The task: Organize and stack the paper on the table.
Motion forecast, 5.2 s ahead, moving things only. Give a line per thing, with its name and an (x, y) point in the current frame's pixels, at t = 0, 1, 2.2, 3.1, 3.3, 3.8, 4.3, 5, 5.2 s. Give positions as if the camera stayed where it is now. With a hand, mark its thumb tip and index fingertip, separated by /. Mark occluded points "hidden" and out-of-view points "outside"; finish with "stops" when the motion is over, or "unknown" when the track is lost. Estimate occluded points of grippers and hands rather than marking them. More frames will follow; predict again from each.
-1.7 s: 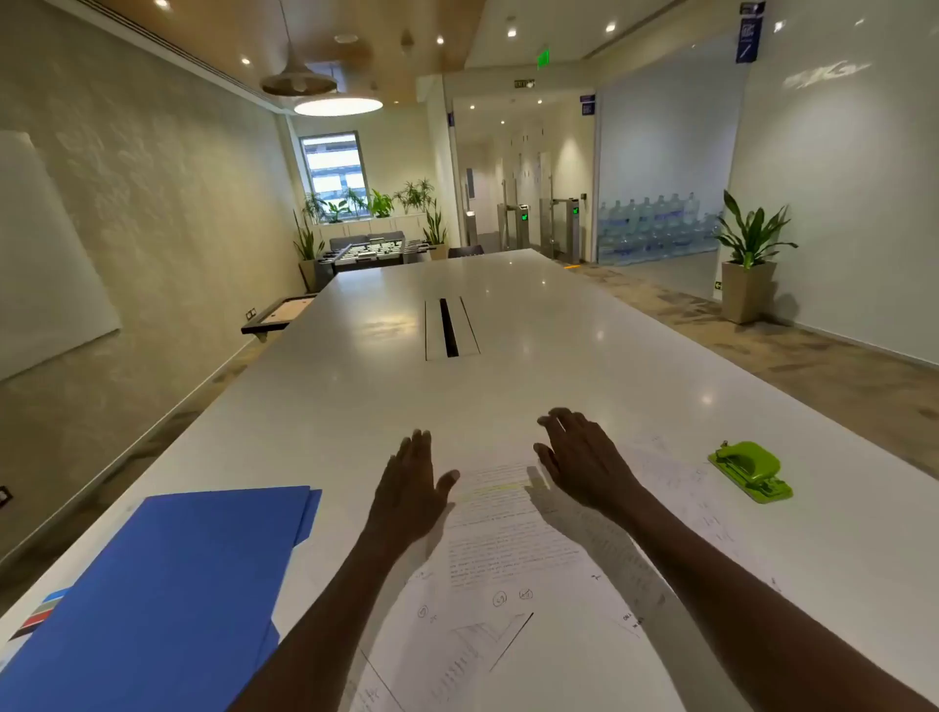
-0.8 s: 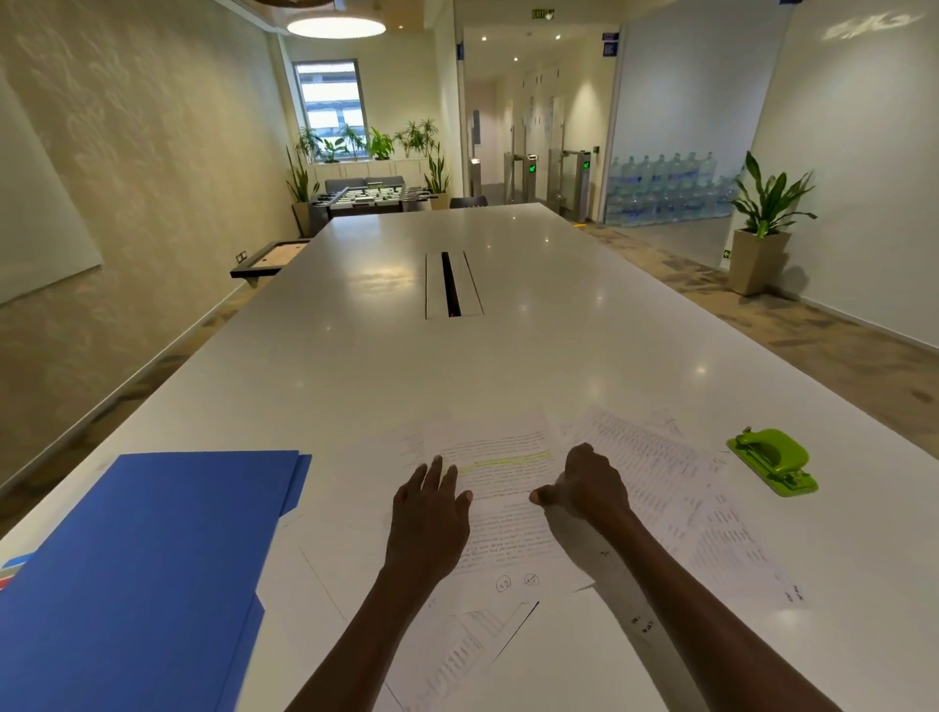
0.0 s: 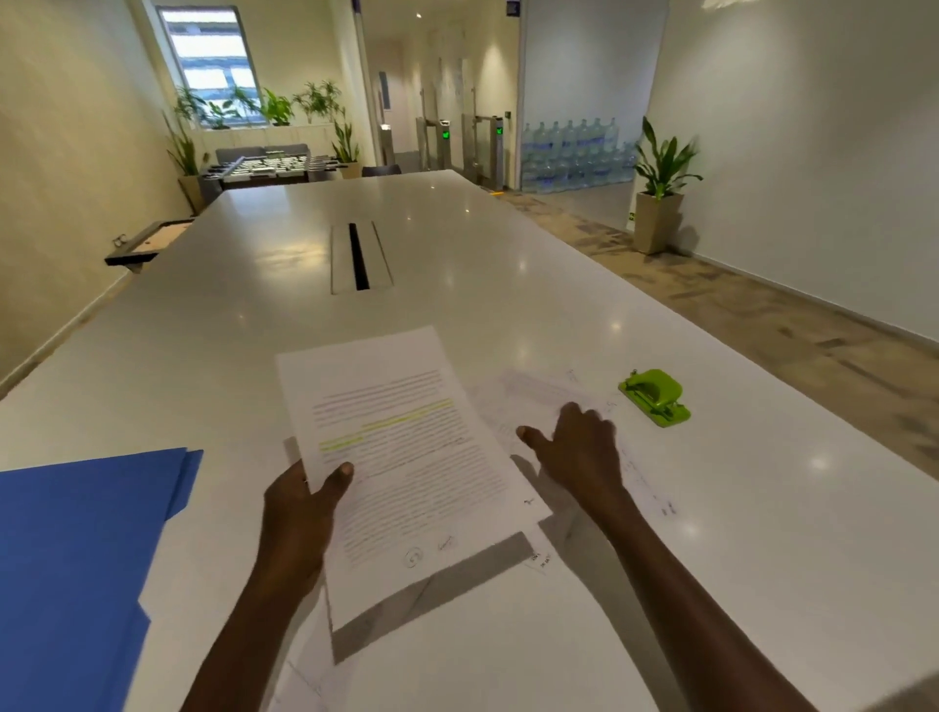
papers with printed tables: (546, 418) (525, 427) (422, 307) (408, 305) (414, 347) (422, 344) (429, 316) (432, 356) (431, 335)
left hand: (350, 467)/(345, 445) (345, 480)/(342, 464) (310, 259)/(373, 293) (366, 318)/(352, 309) (377, 343)/(366, 337) (371, 311)/(359, 306) (374, 290)/(359, 278) (418, 368)/(392, 352) (410, 360)/(382, 346)
right hand: (520, 427)/(566, 419) (569, 423)/(599, 399) (499, 296)/(515, 281) (488, 329)/(498, 311) (485, 355)/(489, 336) (487, 327)/(493, 304) (488, 308)/(491, 285) (480, 364)/(485, 336) (480, 354)/(487, 328)

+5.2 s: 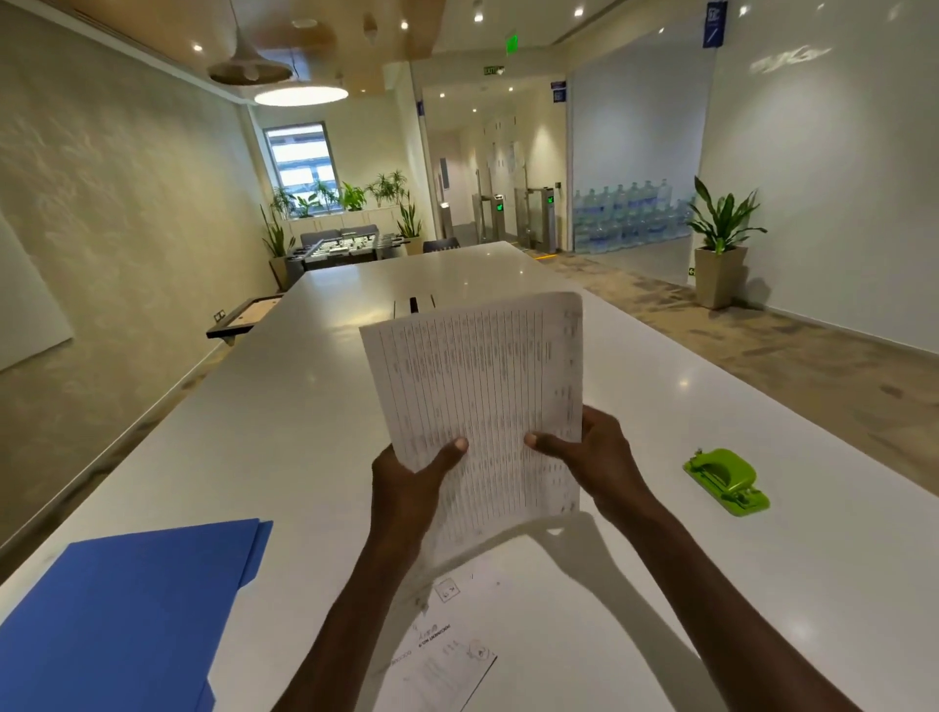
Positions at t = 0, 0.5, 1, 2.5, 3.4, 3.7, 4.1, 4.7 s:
papers with printed tables: (481, 418) (417, 404) (295, 385) (281, 396) (304, 389) (299, 386) (310, 393) (309, 399)
white printed paper stack: (440, 643) (440, 643) outside (486, 586) (466, 623) (474, 621) (486, 607) (525, 467)
left hand: (460, 445)/(435, 429) (389, 432)/(374, 425) (279, 422)/(262, 409) (265, 438)/(243, 424) (288, 430)/(270, 415) (281, 425)/(264, 412) (287, 428)/(268, 415) (291, 427)/(275, 424)
right hand: (529, 439)/(535, 412) (503, 479)/(539, 442) (409, 669)/(421, 579) (531, 531)/(559, 499) (523, 560)/(540, 524) (526, 569)/(542, 533) (545, 565)/(557, 535) (595, 459)/(614, 457)

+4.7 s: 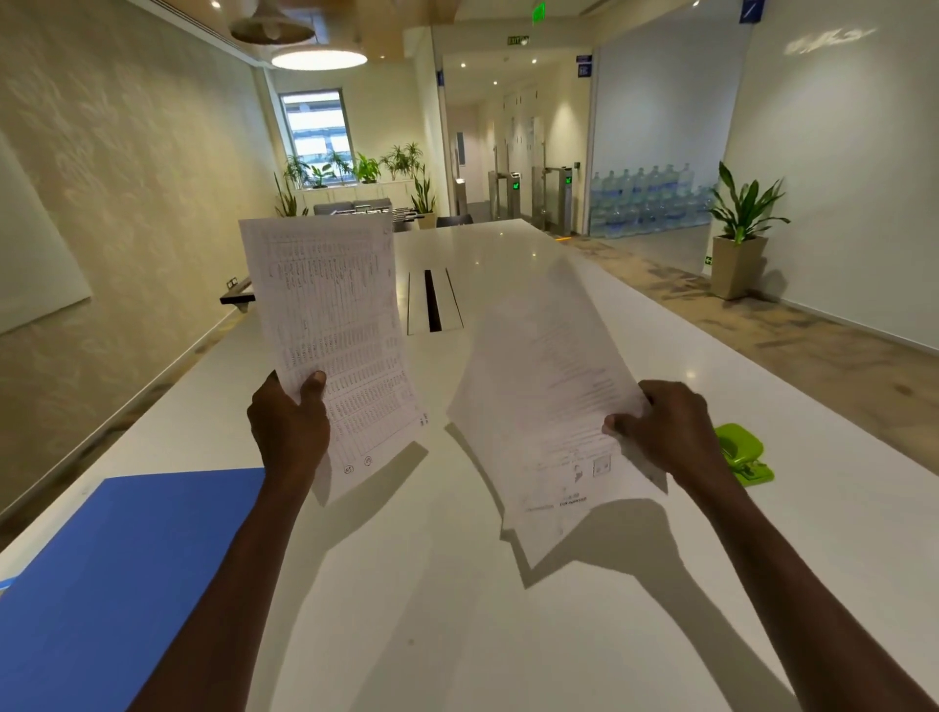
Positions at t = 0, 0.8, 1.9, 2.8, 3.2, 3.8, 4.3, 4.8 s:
white printed paper stack: (550, 411) (479, 380) (481, 390) (479, 406) (478, 396) (492, 387) (491, 363) (494, 365)
left hand: (320, 374)/(305, 372) (396, 407)/(403, 390) (428, 382)/(415, 373) (443, 388)/(425, 376) (449, 410)/(428, 399) (440, 393)/(430, 368) (396, 359)/(284, 311) (419, 382)/(408, 379)
right hand: (609, 421)/(627, 420) (550, 395)/(549, 383) (534, 397)/(544, 375) (521, 407)/(533, 379) (528, 414)/(533, 388) (551, 353)/(605, 263) (588, 346)/(594, 322) (586, 372)/(594, 351)

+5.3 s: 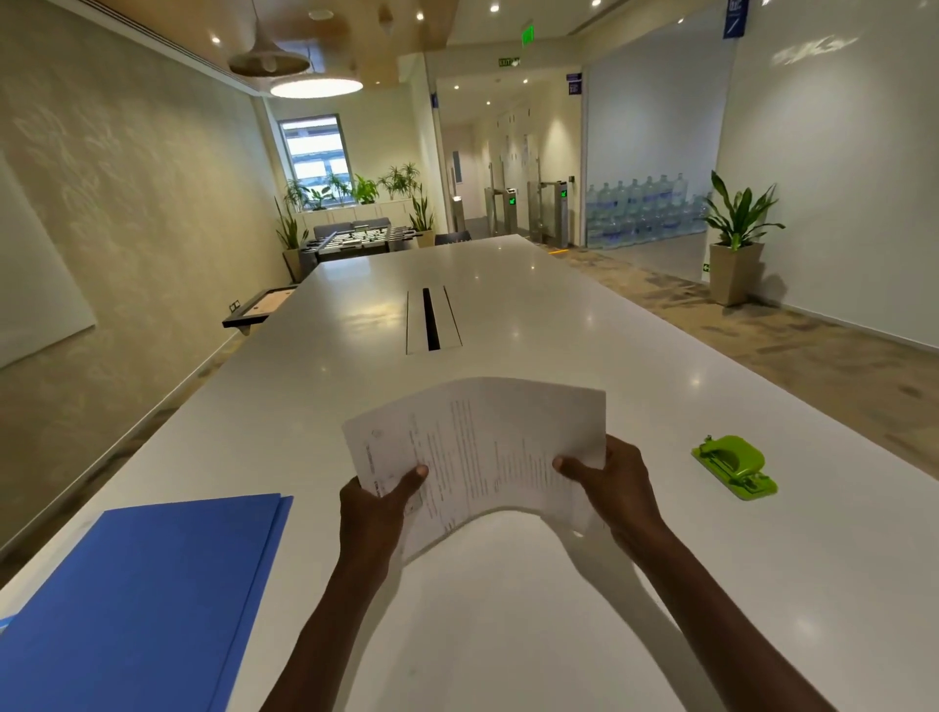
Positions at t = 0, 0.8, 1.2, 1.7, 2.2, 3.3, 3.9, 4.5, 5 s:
white printed paper stack: (484, 448) (496, 423) (505, 415) (507, 410) (513, 429) (496, 461) (512, 371) (521, 423) (539, 421)
left hand: (425, 472)/(401, 462) (421, 415)/(420, 397) (437, 376)/(425, 323) (476, 420)/(465, 395) (494, 463)/(476, 445) (483, 416)/(487, 405) (469, 372)/(345, 338) (497, 454)/(484, 445) (511, 456)/(502, 446)
right hand: (558, 463)/(564, 446) (556, 402)/(603, 306) (552, 404)/(549, 386) (560, 412)/(561, 387) (554, 458)/(562, 432) (537, 381)/(513, 354) (568, 376)/(571, 365) (571, 468)/(573, 452) (595, 479)/(594, 459)

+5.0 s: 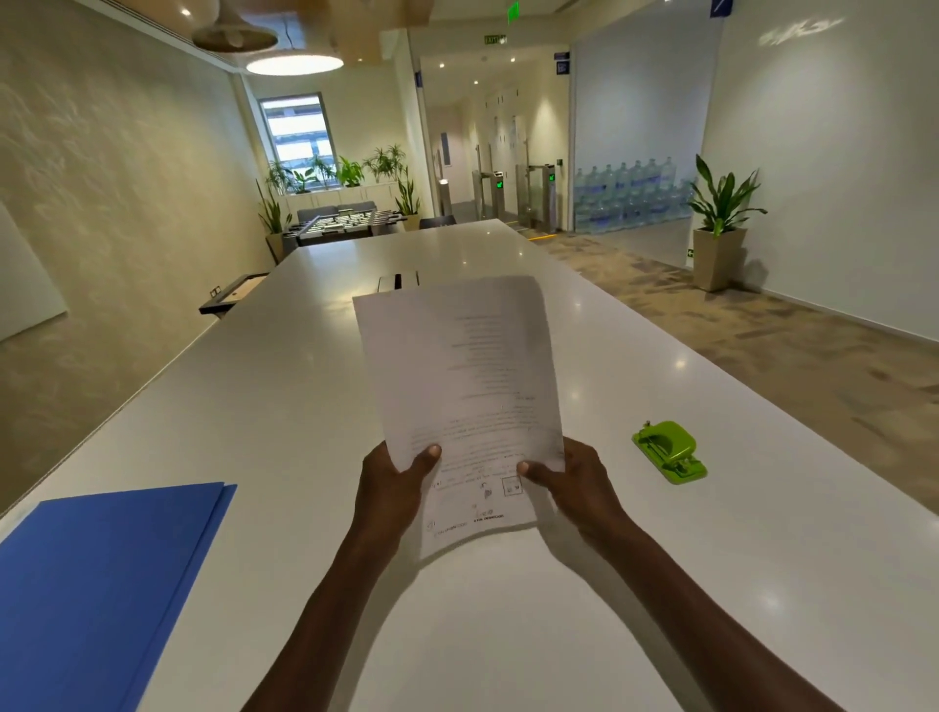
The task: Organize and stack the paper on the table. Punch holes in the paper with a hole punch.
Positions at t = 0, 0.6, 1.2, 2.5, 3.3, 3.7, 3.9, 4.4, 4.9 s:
white printed paper stack: (467, 408) (547, 471) (583, 477) (615, 490) (620, 493) (621, 497) (622, 496) (619, 495) (604, 497)
left hand: (436, 444)/(430, 433) (494, 467)/(498, 458) (528, 470)/(535, 464) (565, 475)/(570, 470) (566, 472)/(571, 465) (567, 475)/(570, 467) (565, 475)/(569, 468) (569, 475)/(571, 471) (552, 482)/(552, 478)
right hand: (521, 466)/(520, 445) (609, 498)/(601, 489) (672, 425)/(684, 430) (671, 432)/(682, 436) (674, 445)/(692, 438) (694, 443)/(693, 437) (688, 453)/(694, 449) (675, 439)/(696, 437) (673, 440)/(692, 439)

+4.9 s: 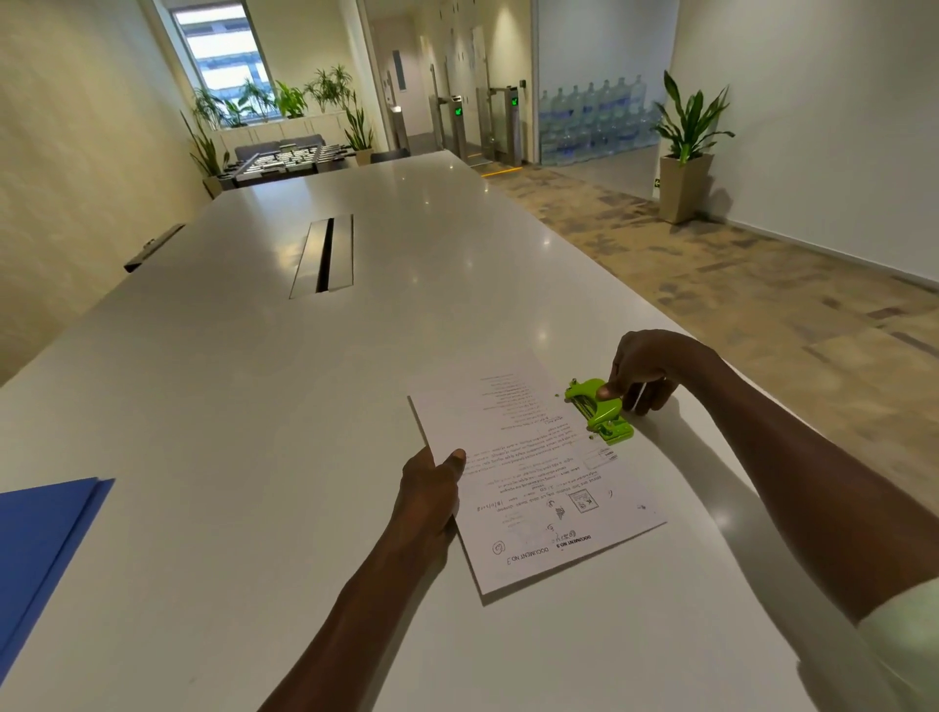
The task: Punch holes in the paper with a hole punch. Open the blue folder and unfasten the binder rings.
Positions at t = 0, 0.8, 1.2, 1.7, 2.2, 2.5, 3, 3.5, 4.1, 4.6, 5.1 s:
white printed paper stack: (522, 467) (405, 454) (244, 404) (102, 386) (300, 506) (316, 519) (317, 522) (308, 524) stops
left hand: (463, 456)/(466, 450) (346, 464)/(355, 450) (187, 424)/(196, 405) (24, 400)/(43, 383) (230, 493)/(221, 492) (250, 504)/(239, 496) (246, 510)/(236, 517) (250, 505)/(229, 504) (87, 517)/(60, 498) outside outside
right hand: (598, 400)/(621, 396) (504, 392)/(509, 401) (389, 353)/(388, 349) (286, 314)/(289, 313) (397, 443)/(393, 447) (403, 470)/(401, 474) (405, 466)/(403, 468) (405, 468)/(408, 483) (236, 456)/(242, 451) (46, 632)/(56, 617) outside

